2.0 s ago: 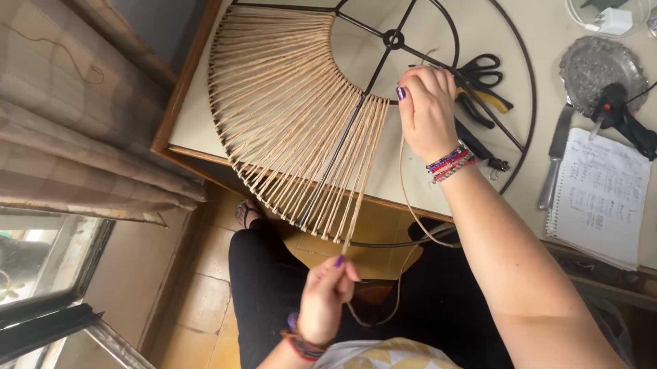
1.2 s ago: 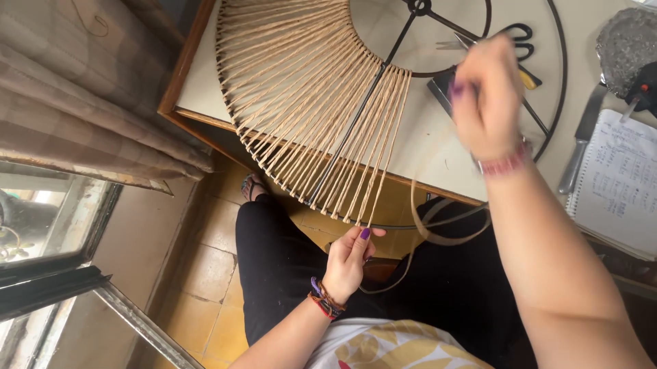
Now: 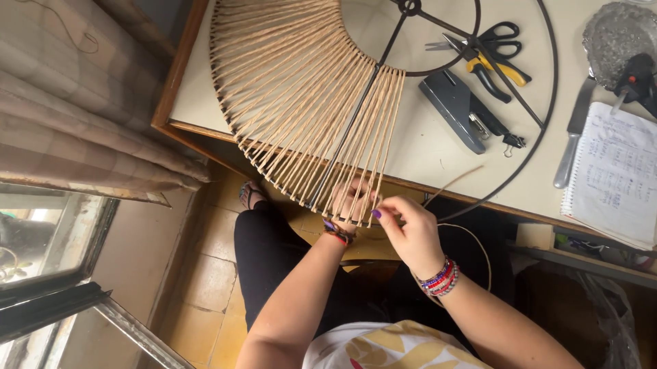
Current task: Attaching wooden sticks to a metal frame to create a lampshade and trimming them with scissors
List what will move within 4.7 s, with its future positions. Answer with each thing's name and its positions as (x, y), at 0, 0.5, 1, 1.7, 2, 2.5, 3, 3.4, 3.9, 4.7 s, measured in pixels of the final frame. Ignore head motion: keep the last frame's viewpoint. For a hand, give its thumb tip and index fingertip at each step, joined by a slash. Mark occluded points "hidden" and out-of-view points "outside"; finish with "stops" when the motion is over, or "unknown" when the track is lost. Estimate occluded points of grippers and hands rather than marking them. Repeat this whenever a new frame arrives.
metal lampshade frame with woven cord: (377, 67) (375, 65) (373, 63) (374, 60) (370, 61) (369, 67) (368, 69) (370, 65) (369, 71) (379, 44)
tan cord strand: (431, 200) (415, 201) (389, 237) (386, 217) (407, 215) (402, 213) (367, 199) (364, 194) (391, 220) (376, 203)
left hand: (381, 189)/(382, 198) (342, 225)/(324, 199) (366, 233)/(376, 229) (370, 229)/(363, 244) (378, 236)/(363, 236) (387, 235)/(366, 246) (375, 232)/(358, 248) (373, 232)/(355, 244) (357, 241)/(371, 240) (378, 208)/(385, 208)
right hand: (377, 208)/(376, 210) (380, 224)/(375, 224) (469, 253)/(449, 264) (405, 238)/(384, 230) (389, 229)/(382, 226) (406, 240)/(384, 232) (387, 251)/(384, 226) (377, 238)/(377, 224) (383, 270)/(376, 238) (369, 234)/(389, 237)

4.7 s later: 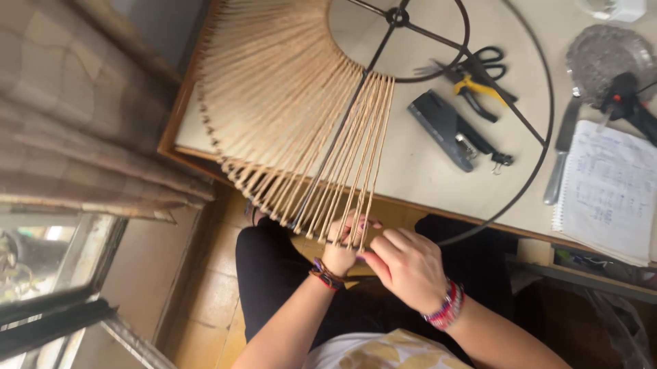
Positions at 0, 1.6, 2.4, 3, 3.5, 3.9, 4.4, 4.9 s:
metal lampshade frame with woven cord: (365, 73) (361, 72) (362, 92) (364, 84) stops
tan cord strand: (368, 220) (378, 137) (393, 171) (401, 208) (475, 236) (487, 237) (468, 245) (378, 285)
right hand: (359, 251)/(378, 254) (383, 57)/(395, 72) (407, 63)/(397, 72) (381, 277)/(375, 291) (429, 260)/(400, 280) (373, 229)/(373, 226) (378, 229)/(378, 231) (384, 223)/(381, 222)

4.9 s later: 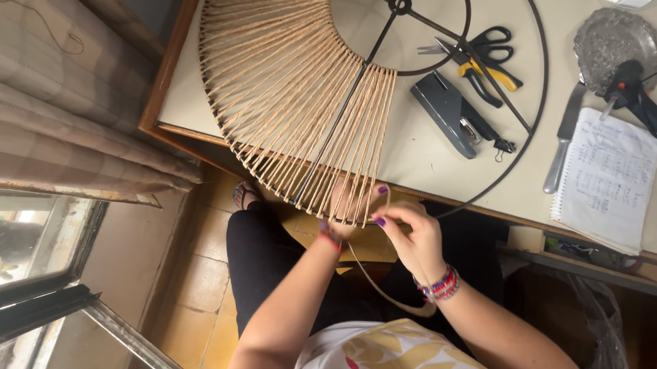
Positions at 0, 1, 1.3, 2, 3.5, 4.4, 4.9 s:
metal lampshade frame with woven cord: (364, 66) (360, 63) (363, 67) (363, 65) (364, 45) (366, 63) (360, 57)
tan cord strand: (370, 279) (381, 278) (368, 243) (384, 199) (385, 115) (438, 186) (399, 251)
left hand: (361, 193)/(356, 191) (360, 220)/(365, 235) (369, 191)/(367, 207) (391, 105)/(393, 97) (405, 54)/(398, 60) (408, 225)/(400, 235) (369, 231)/(370, 229)
right hand: (378, 217)/(376, 215) (372, 223)/(370, 226) (370, 217)/(373, 224) (401, 190)/(391, 191) (412, 79)/(411, 64) (410, 70)/(411, 71) (408, 62)/(406, 64)

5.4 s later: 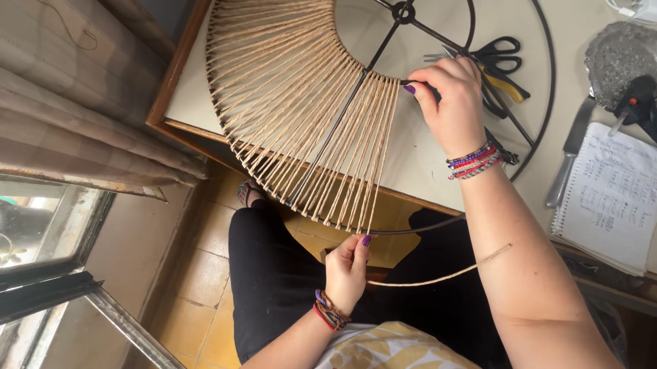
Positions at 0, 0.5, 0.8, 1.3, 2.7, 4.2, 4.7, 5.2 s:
metal lampshade frame with woven cord: (365, 72) (367, 75) (367, 76) (368, 70) (367, 73) (369, 88) (379, 72) (379, 72)
tan cord strand: (411, 284) (394, 294) (349, 301) (375, 209) (355, 290) (443, 177) (428, 163) (404, 142)
black binder clip: (510, 158) (510, 158) (510, 158) (510, 158) (510, 158) (510, 158) (522, 162) (418, 194)
left hand: (365, 239)/(375, 239) (366, 241)/(374, 246) (362, 239)/(369, 248) (365, 208)/(361, 206) (363, 229)/(377, 232) (428, 198)/(414, 203) (418, 196)/(406, 200) (417, 125)/(406, 125)
right hand: (412, 79)/(411, 81) (374, 234)/(381, 233) (363, 237)/(381, 243) (381, 220)/(379, 219) (385, 216)/(381, 221) (419, 226)/(408, 222) (506, 186)/(519, 167) (419, 204)/(422, 188)

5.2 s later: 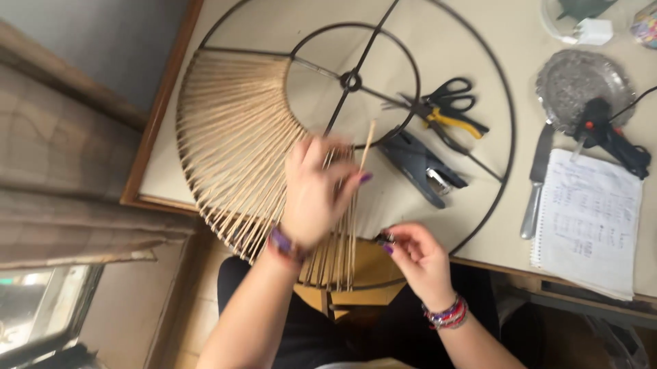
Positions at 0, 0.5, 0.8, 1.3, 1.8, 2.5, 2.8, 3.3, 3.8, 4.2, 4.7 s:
black binder clip: (385, 239) (378, 305) (364, 296) (353, 293) (354, 278) stops
black-handled scissors: (441, 99) (441, 99) (441, 99) (441, 99) (441, 99) (440, 98) (482, 99) (428, 185) (401, 173) (411, 173) (421, 171)
left hand: (367, 177)/(360, 177) (373, 155)/(369, 153) (376, 155)/(371, 152) (376, 156)/(370, 153) (370, 155)/(364, 155) (374, 145)/(368, 142) (374, 147)/(368, 143) (378, 142)/(371, 139) (377, 141)/(370, 139) (387, 140)/(377, 137) (387, 141)/(378, 138)
right hand: (388, 247)/(390, 230) (382, 320)/(388, 300) (370, 308)/(373, 300) (357, 305)/(361, 301) (444, 228)/(441, 218) (463, 96)/(448, 77) (500, 123)/(496, 91) (439, 216)/(434, 198) (403, 194)/(428, 190) (416, 197)/(443, 197) (426, 198)/(454, 202)

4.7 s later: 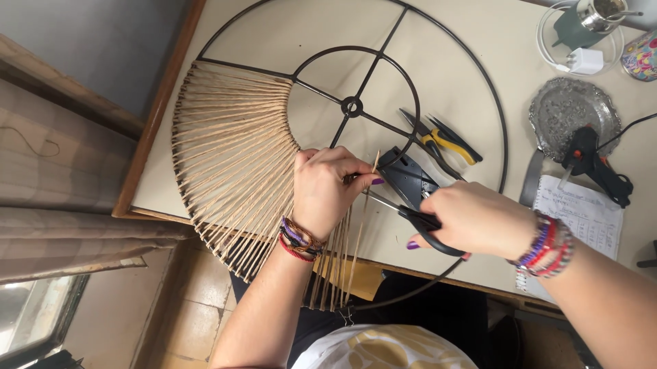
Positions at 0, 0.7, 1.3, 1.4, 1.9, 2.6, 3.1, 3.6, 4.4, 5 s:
tan cord strand: (360, 231) (356, 249) (344, 233) stops
black-handled scissors: (411, 215) (384, 207) (447, 253) (449, 256) (453, 299) (481, 296) (547, 252) (551, 258) stops
short tan cord piece: hidden hidden (356, 192) (375, 212) (420, 279) (464, 279) (488, 252) (487, 282) (432, 290) (418, 286)
tiny tan cord offcut: hidden hidden hidden hidden hidden (491, 256) (504, 232) stops
left hand: (379, 177)/(370, 173) (374, 177)/(367, 173) (358, 199)/(368, 199) (376, 227)/(383, 211) (412, 296)/(434, 263) (469, 288)/(480, 271) (483, 252)/(506, 231) (485, 279)/(484, 276) (420, 286)/(415, 295) (411, 291)/(406, 286)
right hand: (415, 239)/(441, 245) (383, 220)/(407, 217) (440, 287)/(433, 267) (446, 289)/(434, 272) (452, 288)/(444, 318) (473, 323)/(476, 310) (550, 278)/(561, 264) (499, 278)/(488, 281) (455, 290)/(445, 280) (425, 277)/(420, 277)

